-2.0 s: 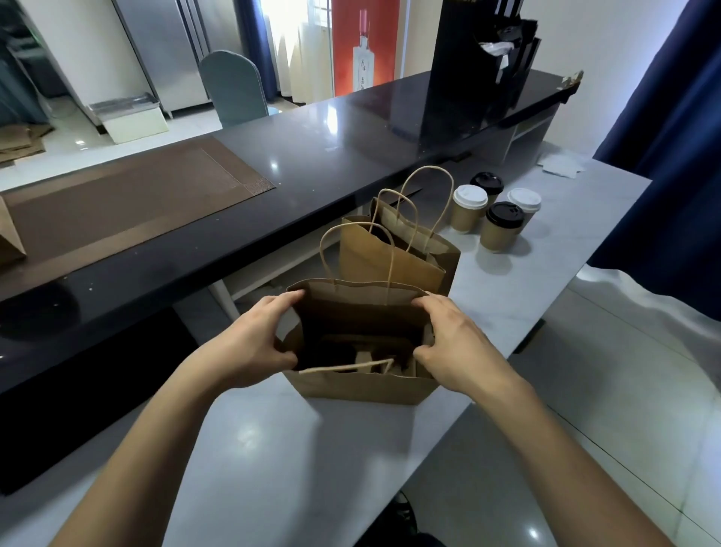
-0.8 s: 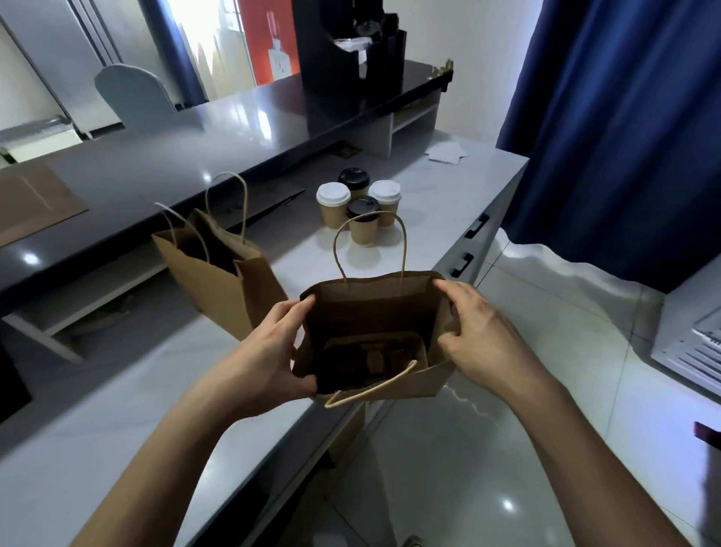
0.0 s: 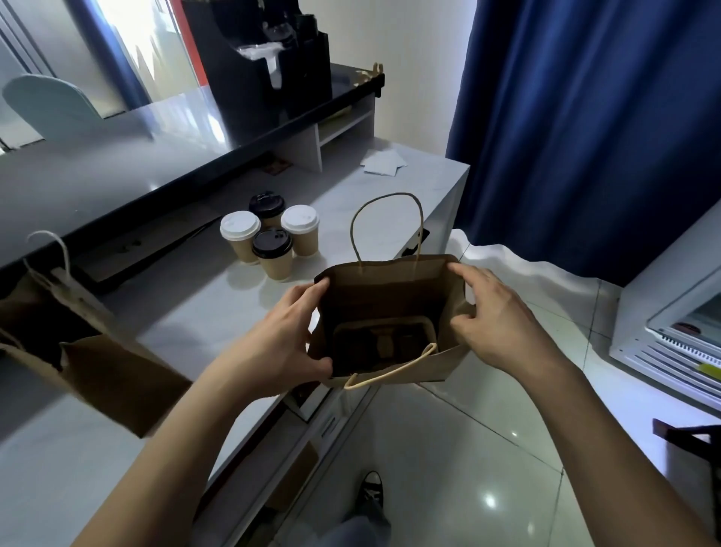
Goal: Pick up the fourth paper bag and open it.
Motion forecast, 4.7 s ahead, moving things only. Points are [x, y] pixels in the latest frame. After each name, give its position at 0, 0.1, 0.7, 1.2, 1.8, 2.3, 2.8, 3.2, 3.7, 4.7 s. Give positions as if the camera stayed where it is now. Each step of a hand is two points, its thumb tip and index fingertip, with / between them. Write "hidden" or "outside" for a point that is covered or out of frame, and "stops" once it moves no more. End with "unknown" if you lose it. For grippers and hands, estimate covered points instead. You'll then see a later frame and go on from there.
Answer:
brown paper bag with cup tray inside: [389, 324] [394, 296] [403, 231] [425, 198] [411, 181] [379, 160] [365, 153] [361, 152] [364, 159] [365, 178]
left hand: [334, 354]/[330, 268] [342, 330]/[337, 249] [365, 259]/[357, 199] [401, 224]/[378, 175] [395, 201]/[366, 162] [370, 177]/[339, 146] [361, 169]/[324, 143] [355, 165]/[318, 146] [363, 181]/[323, 160] [380, 196]/[330, 188]
right hand: [460, 311]/[450, 256] [460, 289]/[452, 238] [456, 223]/[448, 186] [466, 185]/[451, 154] [440, 164]/[422, 141] [406, 145]/[388, 125] [385, 137]/[365, 119] [374, 134]/[353, 120] [373, 140]/[349, 128] [333, 136]/[325, 136]

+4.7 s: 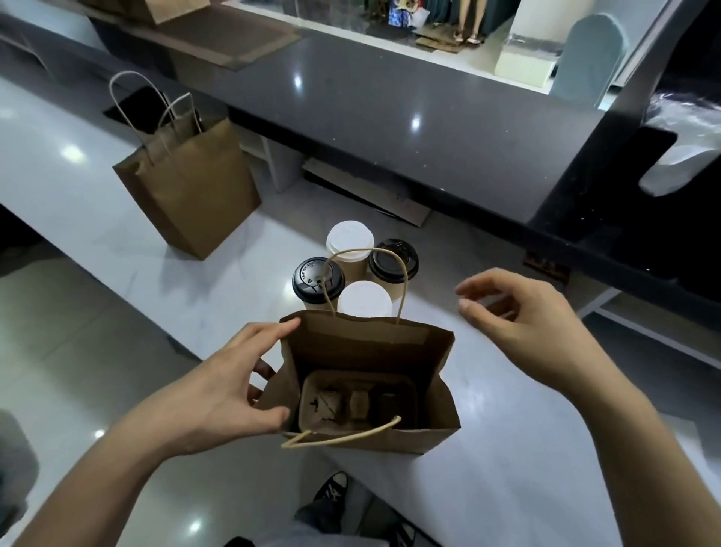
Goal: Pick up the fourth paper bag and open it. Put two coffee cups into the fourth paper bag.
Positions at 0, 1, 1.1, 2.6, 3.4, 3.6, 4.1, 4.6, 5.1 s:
brown paper bag with cup tray inside: [363, 386] [346, 391] [347, 391] [408, 382] [404, 386] [403, 381] [404, 376] stops
paper coffee cup with white lid: [365, 302] [362, 304] [363, 305] [465, 257] [364, 368] [360, 375] [354, 378] [350, 378] [358, 380]
left hand: [287, 418]/[306, 321] [272, 432]/[287, 329] [273, 433]/[290, 329] [354, 417]/[358, 299] stops
right hand: [457, 304]/[456, 290] [379, 307]/[367, 274] [373, 316]/[368, 273] [509, 281]/[519, 185] [374, 401]/[359, 320] [369, 406]/[354, 333] [365, 403]/[352, 336] [362, 406]/[342, 331] [378, 395]/[369, 342]

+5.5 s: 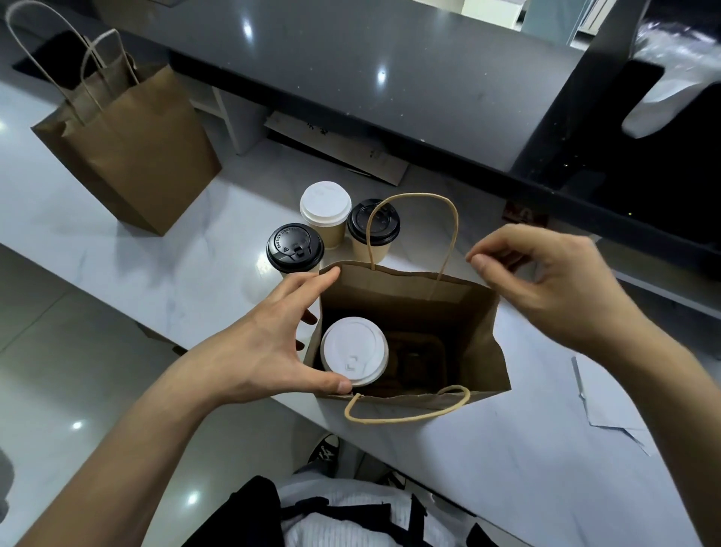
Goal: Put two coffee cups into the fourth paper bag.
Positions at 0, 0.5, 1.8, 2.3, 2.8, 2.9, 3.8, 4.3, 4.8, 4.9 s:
brown paper bag with cup tray inside: [406, 341] [394, 329] [378, 324] [415, 329] [443, 345] [447, 347] [464, 350] [472, 348] [467, 341] [466, 342]
paper coffee cup with black lid: [373, 230] [373, 230] [424, 203] [604, 194] [517, 300] [498, 314] [466, 355] [462, 362] [455, 365] [456, 365]
left hand: [348, 394]/[342, 266] [335, 392]/[326, 264] [325, 391]/[312, 263] [352, 381]/[348, 254] [377, 386]/[384, 260] [382, 385]/[390, 259] [402, 390]/[411, 260] stops
right hand: [480, 262]/[471, 261] [453, 240]/[451, 237] [418, 219]/[448, 160] [609, 213]/[677, 126] [514, 355]/[538, 235] [494, 365]/[507, 255] [477, 371]/[482, 307] [475, 364]/[478, 316] [477, 359]/[477, 326] [476, 361]/[476, 328]

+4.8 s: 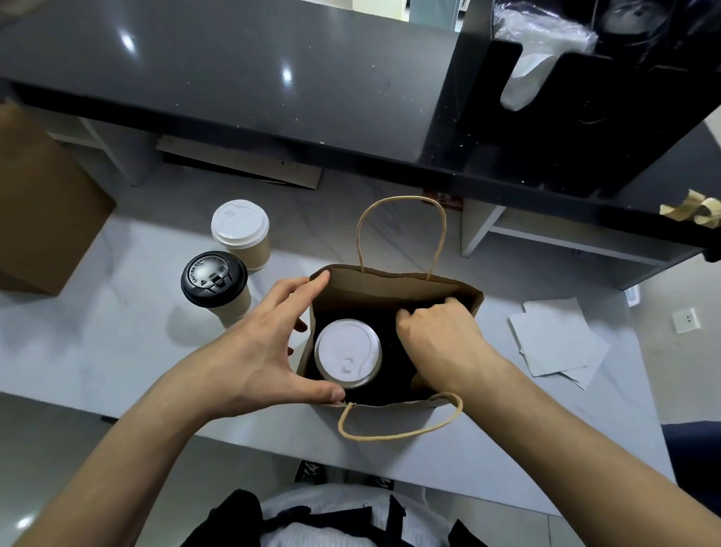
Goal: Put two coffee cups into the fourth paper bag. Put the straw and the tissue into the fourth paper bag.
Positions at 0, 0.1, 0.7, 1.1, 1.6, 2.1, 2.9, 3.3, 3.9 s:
brown paper bag with cup tray inside: [391, 343] [390, 344] [435, 348] [489, 351] [531, 356] [580, 344] hidden hidden hidden
paper coffee cup with black lid: [403, 355] [404, 355] [490, 363] [490, 363] [490, 363] hidden hidden hidden hidden
left hand: [341, 405]/[332, 270] [342, 405]/[331, 271] [376, 399]/[371, 270] [429, 388]/[425, 264] [476, 344]/[464, 274] [579, 235]/[587, 190] outside outside outside
right hand: [418, 348]/[412, 316] [417, 350]/[412, 318] [472, 321]/[480, 319] [548, 338]/[551, 319] [581, 333]/[580, 321] [637, 209]/[623, 208] outside outside outside

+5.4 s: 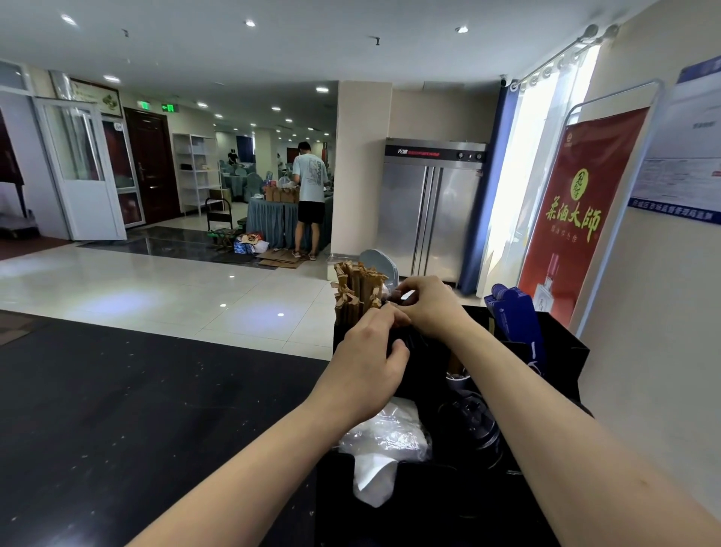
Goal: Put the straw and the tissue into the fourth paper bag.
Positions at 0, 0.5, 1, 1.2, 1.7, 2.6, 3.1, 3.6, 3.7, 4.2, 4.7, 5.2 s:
dark straws in clear wrappers: [394, 300] [415, 297] [429, 299] [427, 305] [433, 298] outside hidden hidden hidden hidden hidden hidden
left hand: [399, 337]/[411, 319] [408, 339]/[417, 322] [409, 332]/[420, 317] [407, 325]/[414, 306] [428, 315]/[418, 267] outside unknown
right hand: [385, 308]/[390, 300] [417, 296]/[419, 291] [419, 277]/[435, 275] [430, 274]/[437, 269] [449, 243]/[459, 237] outside/[430, 466] unknown

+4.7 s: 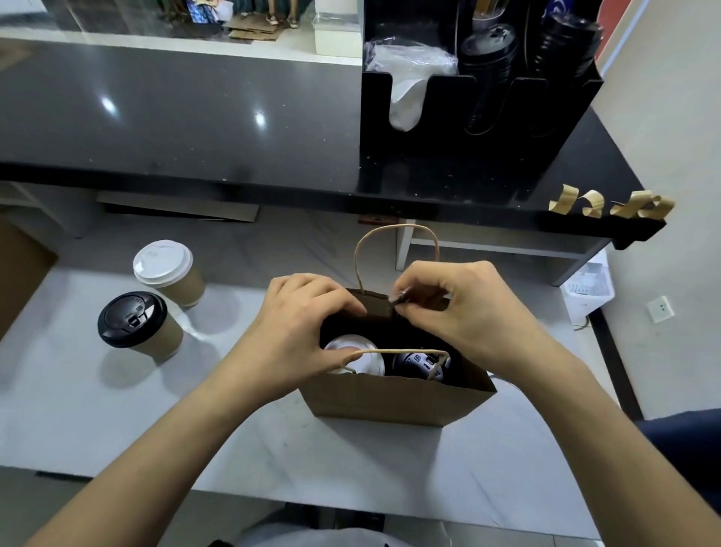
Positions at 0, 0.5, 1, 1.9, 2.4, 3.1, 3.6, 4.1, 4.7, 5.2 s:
brown paper bag with cup tray inside: [392, 367] [387, 364] [388, 367] [403, 359] [405, 360] [407, 360] [405, 361] [403, 358] [396, 359] [397, 362]
white paper tissue: [509, 335] [509, 335] [509, 335] [509, 335] [499, 330] [500, 331] [524, 326] [539, 276] [376, 323] [375, 357]
left hand: [365, 351]/[362, 316] [358, 364]/[359, 299] [358, 370]/[357, 302] [361, 374]/[357, 304] [359, 378]/[354, 310] [358, 377]/[354, 311] [361, 378]/[358, 314] [360, 384]/[359, 306] [362, 383]/[357, 290] [365, 384]/[359, 292]
right hand: [405, 305]/[397, 301] [396, 317]/[382, 307] [387, 322]/[380, 313] [497, 340]/[503, 326] [476, 369]/[480, 356] [498, 346]/[493, 346] [524, 332]/[531, 322] [511, 279]/[518, 268] [369, 343]/[357, 332] [368, 346]/[373, 356]

